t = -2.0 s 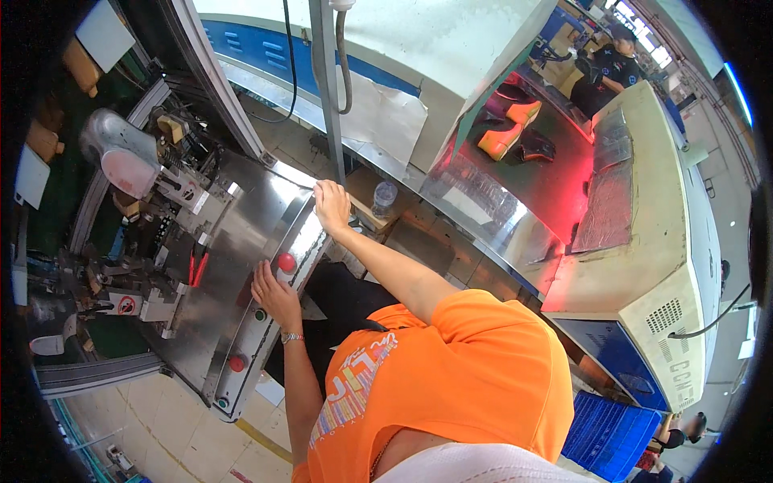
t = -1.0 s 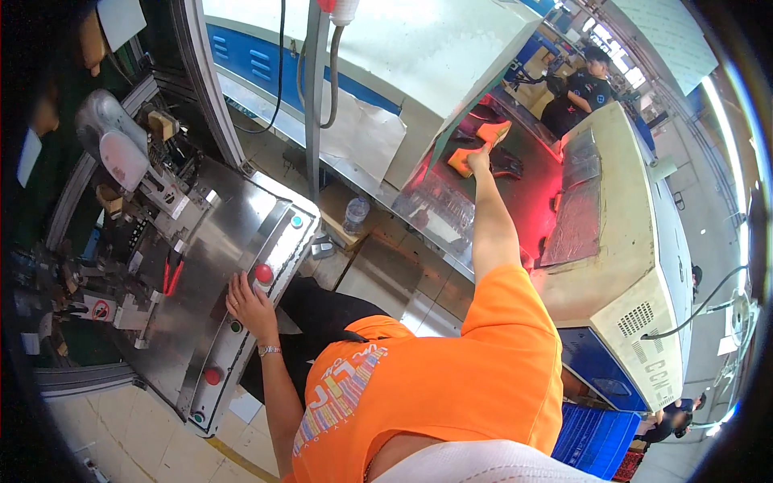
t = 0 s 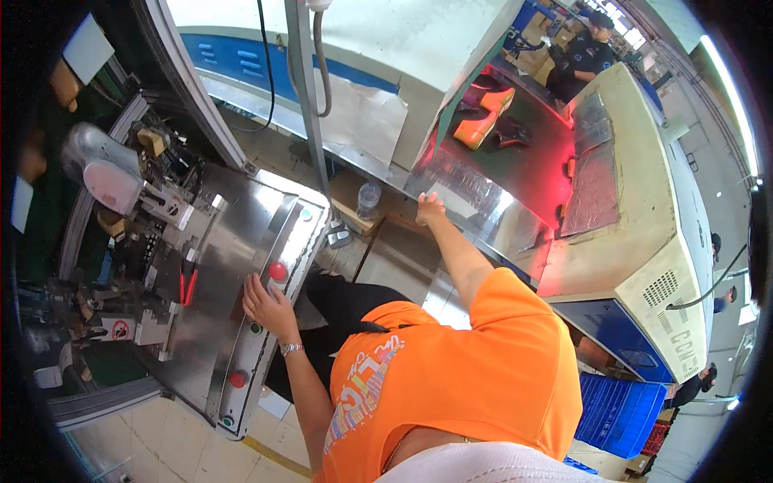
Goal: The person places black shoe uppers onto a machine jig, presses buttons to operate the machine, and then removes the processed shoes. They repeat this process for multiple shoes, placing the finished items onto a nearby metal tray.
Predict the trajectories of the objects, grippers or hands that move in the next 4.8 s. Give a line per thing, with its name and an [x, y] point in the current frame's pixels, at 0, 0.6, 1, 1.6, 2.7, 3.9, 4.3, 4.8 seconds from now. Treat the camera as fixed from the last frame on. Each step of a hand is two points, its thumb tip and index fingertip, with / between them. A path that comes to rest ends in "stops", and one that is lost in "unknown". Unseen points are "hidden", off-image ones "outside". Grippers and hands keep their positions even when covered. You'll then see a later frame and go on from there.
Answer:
black leather shoe upper: [512, 134] [512, 134] [512, 134] [534, 155] [441, 206] [118, 326] [68, 291] [76, 276]
left hand: [270, 286]/[254, 275] [270, 287]/[254, 273] [269, 290]/[253, 276] [266, 289]/[248, 277] [377, 246]/[391, 215] [89, 412]/[69, 392] unknown
right hand: [422, 222]/[424, 193] [460, 145]/[475, 124] [447, 226]/[451, 214] [527, 195]/[525, 193] [497, 257]/[461, 225] [83, 326]/[79, 321] [41, 308]/[39, 302] [44, 275]/[42, 271]

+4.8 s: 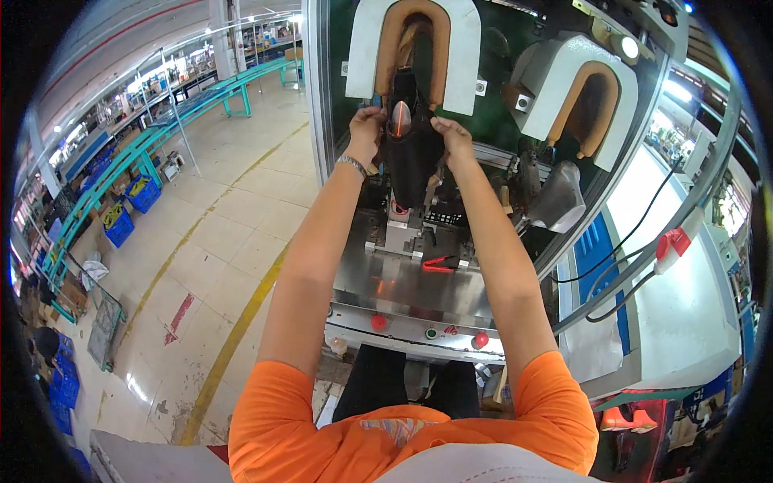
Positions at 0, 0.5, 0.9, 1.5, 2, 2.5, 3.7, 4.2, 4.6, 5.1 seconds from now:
black leather shoe upper: [412, 151] [412, 155] [409, 148] [403, 133] [404, 122] [404, 127] hidden hidden hidden hidden
left hand: [378, 115]/[376, 107] [389, 157]/[401, 135] [385, 181]/[397, 155] [383, 193]/[397, 165] [381, 194]/[395, 170] [378, 201]/[392, 173] [310, 304]/[294, 291] [322, 313]/[309, 304] [341, 315]/[328, 307] [364, 316]/[351, 312]
right hand: [434, 125]/[435, 122] [414, 194]/[406, 197] [411, 186]/[402, 189] [414, 191]/[408, 195] [416, 191]/[411, 195] [415, 195]/[410, 197] [546, 387]/[545, 385] [572, 444]/[576, 444] [598, 429]/[605, 429] [614, 417]/[616, 421]

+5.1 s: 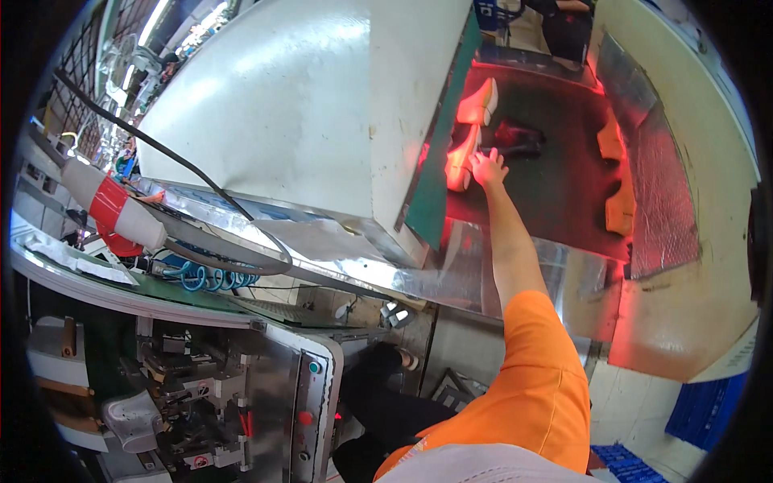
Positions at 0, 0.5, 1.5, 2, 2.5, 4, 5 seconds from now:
black leather shoe upper: [518, 140] [521, 154] [339, 402] [389, 406] [334, 406] [135, 408] [141, 406]
left hand: [307, 473]/[309, 475] [313, 479]/[318, 479] [324, 357]/[339, 354] [379, 353]/[390, 352] [282, 411]/[286, 385] [114, 420]/[111, 417] [199, 455]/[166, 453]
right hand: [471, 158]/[480, 152] [509, 171]/[527, 161] outside/[337, 470] [441, 471]/[403, 460] [351, 331]/[327, 324] [103, 366]/[105, 369] [201, 377]/[200, 384]

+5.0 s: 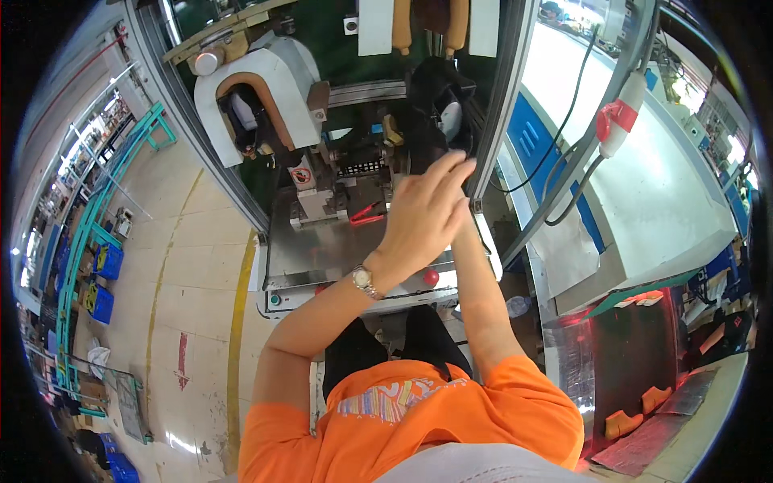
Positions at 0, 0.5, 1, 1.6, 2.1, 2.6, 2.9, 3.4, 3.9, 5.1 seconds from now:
black leather shoe upper: [432, 111] [438, 106] [424, 105] [432, 107] [434, 102] [432, 95] [433, 98] [434, 107] [436, 104] [431, 92]
left hand: [451, 199]/[455, 160] [432, 206]/[441, 166] [446, 207]/[443, 159] [432, 201]/[439, 166] [471, 129]/[482, 138] [459, 115]/[472, 136] [460, 122]/[473, 141] [454, 198]/[454, 177] [446, 166]/[454, 152] [453, 115]/[469, 132]
right hand: [444, 169]/[433, 168] [434, 159]/[422, 159] [420, 155]/[412, 155] [429, 156]/[420, 152] [437, 165]/[428, 160] [439, 161]/[430, 157] [443, 166]/[434, 162] [441, 157]/[433, 155] [438, 152]/[431, 152] [431, 157]/[424, 155]

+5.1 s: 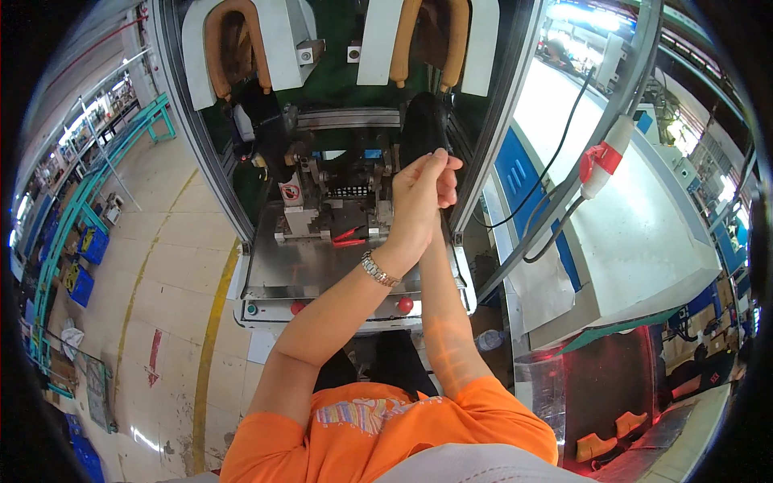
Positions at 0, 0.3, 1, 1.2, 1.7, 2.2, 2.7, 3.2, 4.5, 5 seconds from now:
black leather shoe upper: [263, 126] [263, 126] [263, 126] [263, 126] [263, 126] [263, 126] [263, 126] [263, 126] [519, 363] [617, 387]
left hand: [442, 152]/[455, 170] [447, 162]/[456, 178] [450, 201]/[463, 215] [450, 246]/[457, 256] [420, 280]/[426, 289] [379, 291]/[385, 297] [342, 281]/[350, 288] [229, 169]/[228, 161] [597, 335]/[600, 315] [499, 300]/[503, 285]
right hand: [420, 189]/[414, 187] [415, 191]/[408, 188] [465, 279]/[480, 271] [456, 299]/[474, 290] [459, 301]/[477, 291] [462, 297]/[479, 291] [463, 298]/[481, 292] [466, 297]/[483, 291] [497, 362]/[532, 340] [620, 388]/[621, 385]

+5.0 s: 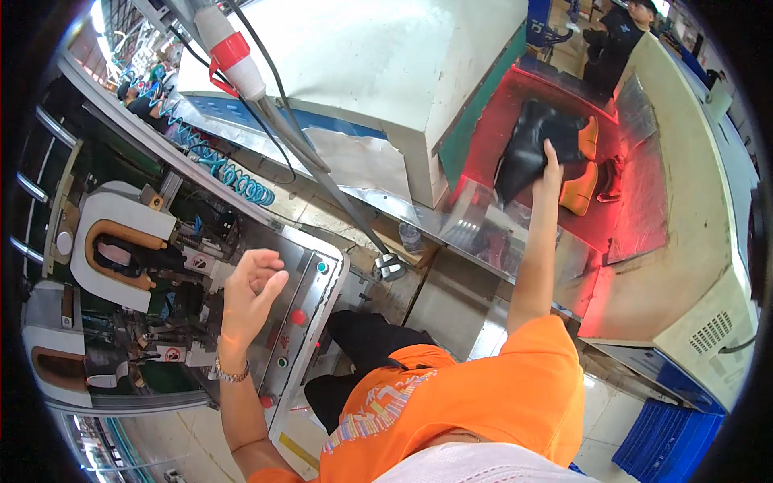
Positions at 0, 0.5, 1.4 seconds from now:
black leather shoe upper: [539, 147] [497, 137] [497, 137]
left hand: [285, 274]/[277, 257] [284, 311]/[283, 306] [275, 361]/[277, 362]
right hand: [543, 144]/[543, 138] [468, 181]/[467, 181] [337, 237]/[339, 233]

